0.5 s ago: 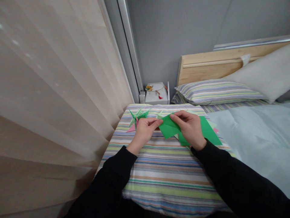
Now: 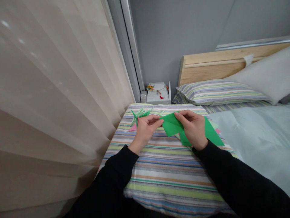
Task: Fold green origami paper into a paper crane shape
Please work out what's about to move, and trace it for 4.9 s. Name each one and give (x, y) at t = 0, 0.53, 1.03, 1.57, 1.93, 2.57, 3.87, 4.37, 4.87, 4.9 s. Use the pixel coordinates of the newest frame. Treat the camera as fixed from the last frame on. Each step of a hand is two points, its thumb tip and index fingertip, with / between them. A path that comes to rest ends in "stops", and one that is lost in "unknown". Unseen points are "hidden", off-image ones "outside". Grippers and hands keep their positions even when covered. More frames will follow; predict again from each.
folded green origami paper: (171, 125) (171, 124) (170, 119) (170, 120) (170, 116) (164, 119) (170, 124) (164, 118) stops
left hand: (165, 120)/(162, 120) (166, 121)/(161, 125) (173, 130)/(170, 132) (174, 133)/(169, 137) (166, 121)/(163, 125) (162, 117)/(157, 122) (163, 118)/(158, 120) (154, 112)/(152, 114) (158, 114)/(153, 119) (157, 113)/(153, 118)
right hand: (174, 114)/(176, 117) (167, 121)/(167, 122) (169, 119)/(172, 118) (170, 118)/(173, 122) (176, 113)/(178, 115) (166, 122)/(168, 125) (164, 124)/(164, 122) (167, 120)/(169, 123) (165, 122)/(168, 125) (165, 122)/(168, 125)

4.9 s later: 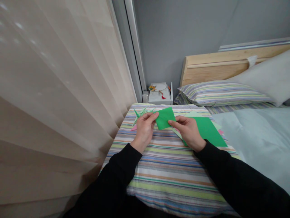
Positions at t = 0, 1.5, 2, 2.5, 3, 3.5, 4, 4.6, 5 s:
folded green origami paper: (165, 118) (169, 122) (168, 122) (169, 124) (169, 125) (176, 125) (170, 119) (169, 128) (168, 127)
left hand: (160, 113)/(156, 117) (168, 122)/(167, 116) (168, 122)/(167, 120) (168, 123)/(168, 117) (170, 123)/(172, 118) (170, 123)/(168, 125) (175, 130)/(172, 128) (169, 124)/(169, 125) (170, 124)/(170, 124)
right hand: (168, 121)/(171, 124) (167, 125)/(169, 123) (171, 122)/(170, 119) (171, 121)/(169, 118) (171, 122)/(172, 123) (172, 119)/(177, 114) (173, 120)/(176, 116) (171, 122)/(174, 125) (170, 125)/(169, 126)

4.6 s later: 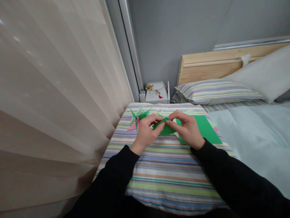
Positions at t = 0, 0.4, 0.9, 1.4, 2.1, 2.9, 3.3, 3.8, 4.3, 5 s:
folded green origami paper: (165, 127) (163, 126) (165, 126) (171, 128) (169, 128) (169, 126) (167, 125) (162, 118) stops
left hand: (165, 123)/(165, 124) (166, 123)/(166, 123) (165, 124)/(166, 125) (163, 125)/(166, 128) (164, 124)/(164, 126) (160, 123)/(161, 127) (160, 124)/(162, 128) (157, 119)/(158, 122) (160, 120)/(161, 121) (160, 119)/(163, 121)
right hand: (167, 121)/(169, 124) (166, 124)/(165, 126) (166, 126)/(166, 127) (166, 127)/(166, 128) (165, 126)/(164, 127) (165, 124)/(164, 125) (165, 123)/(164, 122) (166, 120)/(167, 113) (166, 121)/(167, 121) (166, 122)/(166, 121)

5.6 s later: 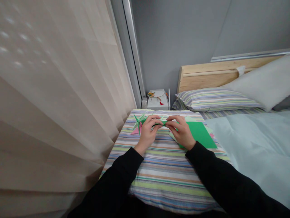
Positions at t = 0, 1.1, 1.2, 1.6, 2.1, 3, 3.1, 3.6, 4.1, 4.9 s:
folded green origami paper: (163, 124) (162, 123) (163, 123) (163, 122) (162, 121) (165, 130) (165, 130) (167, 130) (172, 132) (169, 129)
left hand: (162, 124)/(163, 125) (165, 128)/(161, 117) (161, 127)/(158, 114) (159, 124)/(152, 112) (153, 126)/(158, 120) (160, 133)/(159, 125) (160, 135)/(159, 126) (164, 142)/(160, 123) (162, 125)/(160, 134) (164, 129)/(164, 124)
right hand: (167, 125)/(165, 126) (166, 127)/(166, 128) (167, 125)/(167, 127) (170, 123)/(171, 125) (171, 122)/(172, 124) (167, 134)/(169, 121) (167, 135)/(169, 121) (170, 133)/(172, 120) (175, 125)/(173, 121) (173, 120)/(174, 117)

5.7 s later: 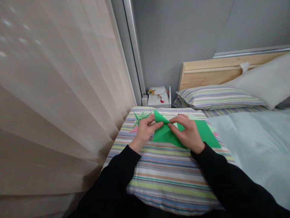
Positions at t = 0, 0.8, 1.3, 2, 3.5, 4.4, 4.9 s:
folded green origami paper: (165, 129) (166, 129) (165, 128) (165, 127) (170, 128) (168, 132) (172, 143)
left hand: (164, 123)/(162, 121) (162, 125)/(162, 113) (159, 123)/(163, 116) (160, 124)/(164, 122) (166, 126)/(165, 123) (165, 125)/(162, 121) (166, 124)/(165, 123)
right hand: (168, 124)/(168, 126) (158, 137)/(164, 127) (170, 135)/(166, 131) (165, 129)/(165, 127) (169, 129)/(169, 131) (166, 129)/(168, 132) (166, 127)/(166, 128)

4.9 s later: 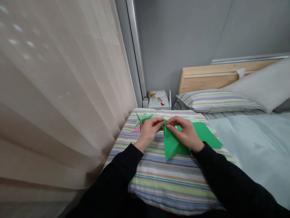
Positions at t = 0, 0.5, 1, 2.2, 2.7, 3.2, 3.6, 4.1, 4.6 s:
folded green origami paper: (173, 140) (175, 142) (175, 142) (176, 130) (183, 137) (198, 158) outside hidden hidden
left hand: (167, 122)/(166, 123) (165, 121)/(165, 126) (159, 117)/(164, 119) (167, 125)/(163, 125) (166, 124)/(161, 122) (184, 152)/(177, 149) (194, 208)/(188, 208) unknown
right hand: (167, 125)/(168, 127) (166, 124)/(169, 125) (166, 126)/(168, 126) (167, 132)/(171, 128) (171, 130)/(173, 131) (195, 157)/(192, 159) (207, 216)/outside unknown

